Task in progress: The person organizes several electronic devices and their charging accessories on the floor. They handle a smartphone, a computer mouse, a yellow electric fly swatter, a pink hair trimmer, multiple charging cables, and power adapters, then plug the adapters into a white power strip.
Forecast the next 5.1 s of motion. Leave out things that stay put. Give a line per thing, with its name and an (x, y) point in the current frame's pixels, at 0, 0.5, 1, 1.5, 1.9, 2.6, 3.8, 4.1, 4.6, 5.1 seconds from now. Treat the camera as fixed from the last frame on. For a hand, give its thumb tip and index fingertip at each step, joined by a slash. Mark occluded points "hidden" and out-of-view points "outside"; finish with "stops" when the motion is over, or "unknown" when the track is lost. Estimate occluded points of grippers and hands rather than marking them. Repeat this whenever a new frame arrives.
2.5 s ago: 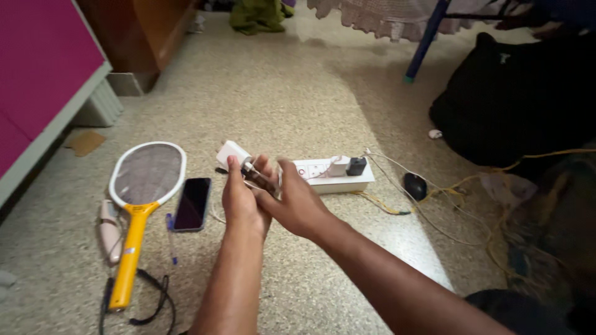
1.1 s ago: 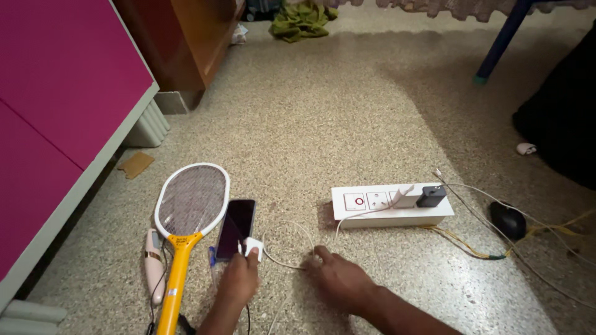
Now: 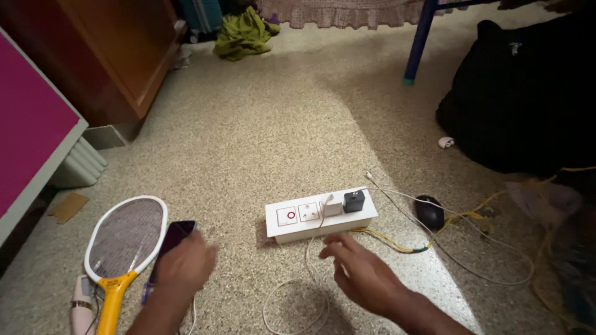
large white charger with white cable: (332, 206) (329, 206) (330, 208) (326, 204) (339, 244) (411, 178) (369, 195) (332, 222) (361, 200) (460, 178)
left hand: (218, 246)/(198, 244) (326, 217)/(320, 192) (334, 215)/(323, 201) (330, 216)/(322, 200) (329, 254)/(332, 224) (223, 203)/(227, 204) (282, 222)/(293, 236) (317, 250)/(319, 257) (319, 259)/(322, 276) (175, 240)/(185, 252)
right hand: (337, 274)/(324, 261) (365, 250)/(358, 222) (364, 239)/(361, 220) (358, 229)/(360, 224) (344, 222)/(334, 243) (431, 181)/(409, 184) (380, 199)/(352, 206) (345, 231)/(326, 238) (373, 209)/(354, 216) (464, 180)/(437, 183)

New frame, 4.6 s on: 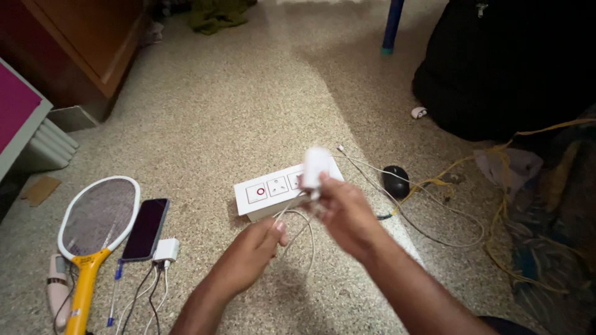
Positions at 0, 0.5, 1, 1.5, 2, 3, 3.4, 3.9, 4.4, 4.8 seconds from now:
large white charger with white cable: (316, 168) (408, 141) (323, 173) (295, 200) (297, 200) (276, 205) (216, 203) (169, 208) (166, 208) (199, 203)
left hand: (276, 226)/(280, 243) (129, 213)/(138, 224) (247, 209)/(248, 217) (278, 215)/(282, 223) (259, 222)/(275, 229) (267, 211)/(289, 227) (206, 210)/(243, 217) (154, 214)/(198, 208) (154, 216)/(195, 210) (193, 207)/(228, 213)
right hand: (324, 175)/(309, 184) (415, 144)/(394, 149) (329, 178)/(309, 180) (299, 204)/(284, 213) (299, 209)/(298, 214) (280, 218)/(278, 211) (250, 262)/(256, 238) (248, 264)/(242, 286) (267, 252)/(266, 265) (295, 212)/(288, 213)

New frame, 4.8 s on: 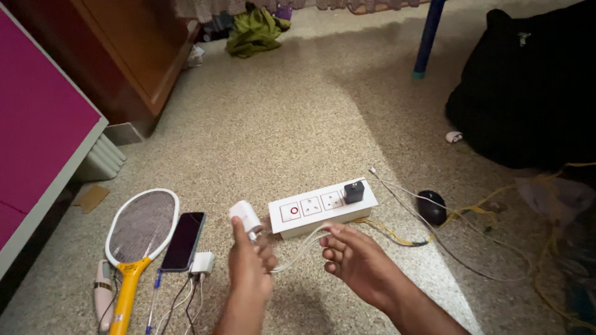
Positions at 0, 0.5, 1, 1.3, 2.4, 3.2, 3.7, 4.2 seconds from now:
large white charger with white cable: (245, 218) (226, 249) (227, 238) stops
black charger with white cable: (353, 192) (353, 192) (353, 192) (353, 192) (356, 187) (344, 199) (236, 218) (125, 255)
left hand: (235, 220)/(266, 228) (227, 246)/(227, 272) (228, 240)/(217, 254) (229, 243)/(211, 245) (293, 241)/(274, 210) (301, 222)/(310, 230) (213, 209)/(231, 208) (107, 246)/(125, 248)
right hand: (334, 231)/(326, 232) (319, 251)/(318, 256) (324, 260)/(321, 262) (332, 260)/(329, 260) (347, 201)/(362, 189) (339, 209)/(343, 199) (396, 180)/(389, 188) (550, 191)/(538, 188)

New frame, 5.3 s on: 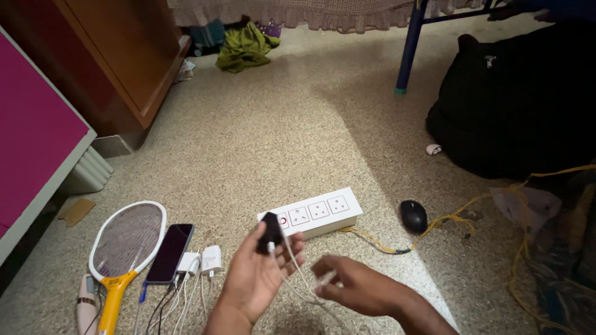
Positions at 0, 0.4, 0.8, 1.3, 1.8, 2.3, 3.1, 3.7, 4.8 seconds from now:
black charger with white cable: (270, 233) (302, 235) (272, 230) (273, 236) (284, 241) (261, 234) (140, 247) (273, 241) (220, 234)
left hand: (262, 224)/(281, 231) (295, 230)/(315, 237) (267, 225)/(289, 233) (269, 237)/(288, 228) (278, 245)/(306, 243) (255, 239)/(272, 245) (140, 248)/(159, 247) (265, 246)/(288, 248) (212, 233)/(229, 243)
right hand: (316, 288)/(314, 276) (312, 254)/(312, 249) (317, 245)/(312, 238) (306, 255)/(305, 250) (306, 257)/(313, 259) (291, 283)/(297, 289) (380, 215)/(391, 230) (291, 274)/(292, 265) (284, 293)/(279, 308)

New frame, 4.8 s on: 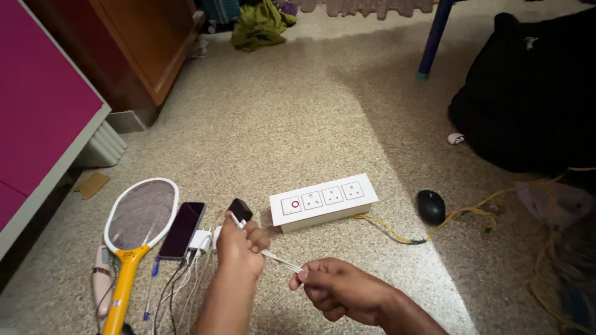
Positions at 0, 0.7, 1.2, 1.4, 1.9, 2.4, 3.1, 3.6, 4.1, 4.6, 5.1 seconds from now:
black charger with white cable: (239, 211) (181, 238) (194, 255) (196, 266) (196, 260) stops
white power strip with yellow cord: (323, 202) (323, 202) (323, 202) (323, 202) (323, 202) (323, 202) (323, 202) (328, 202) (336, 203) (346, 200) (348, 211)
left hand: (227, 211)/(244, 222) (190, 242)/(168, 247) (194, 259)/(186, 264) (198, 269)/(191, 281) (196, 250)/(182, 254) (238, 257)/(235, 228) (225, 237)/(228, 216) (284, 223)/(280, 221) (275, 234)/(276, 207) (311, 231)/(283, 201) (320, 234)/(283, 200)
right hand: (301, 275)/(295, 289) (303, 291)/(299, 298) (304, 280)/(302, 289) (308, 278)/(304, 286) (308, 280)/(307, 288) (304, 282)/(305, 290) (349, 233)/(352, 224) (379, 201)/(376, 195) (387, 208)/(388, 198) (398, 211)/(399, 186) (417, 226)/(409, 196)

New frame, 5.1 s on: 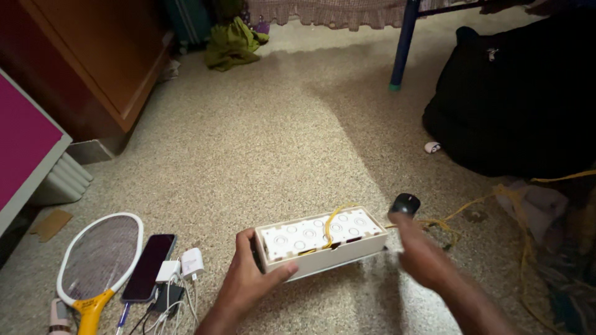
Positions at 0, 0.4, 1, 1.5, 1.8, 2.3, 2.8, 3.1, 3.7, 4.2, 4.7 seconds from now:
white power strip with yellow cord: (321, 241) (313, 245) (313, 243) (302, 232) (301, 224) (300, 233) (298, 235) (304, 236) (297, 230) (312, 246) (315, 252)
left hand: (295, 266)/(257, 230) (301, 272)/(254, 221) (301, 274)/(255, 217) (294, 260)/(243, 213) (284, 252)/(235, 212) (289, 258)/(240, 218) (286, 264)/(240, 219) (286, 267)/(243, 222) (275, 252)/(235, 227) (277, 262)/(251, 227) (274, 256)/(252, 228)
right hand: (396, 246)/(385, 215) (328, 250)/(321, 247) (336, 257)/(336, 256) (347, 242)/(345, 237) (345, 233)/(342, 228) (335, 236)/(339, 220) (336, 246)/(334, 245) (353, 225)/(350, 217) (378, 218)/(374, 213) (355, 266)/(350, 217) (360, 269)/(356, 229)

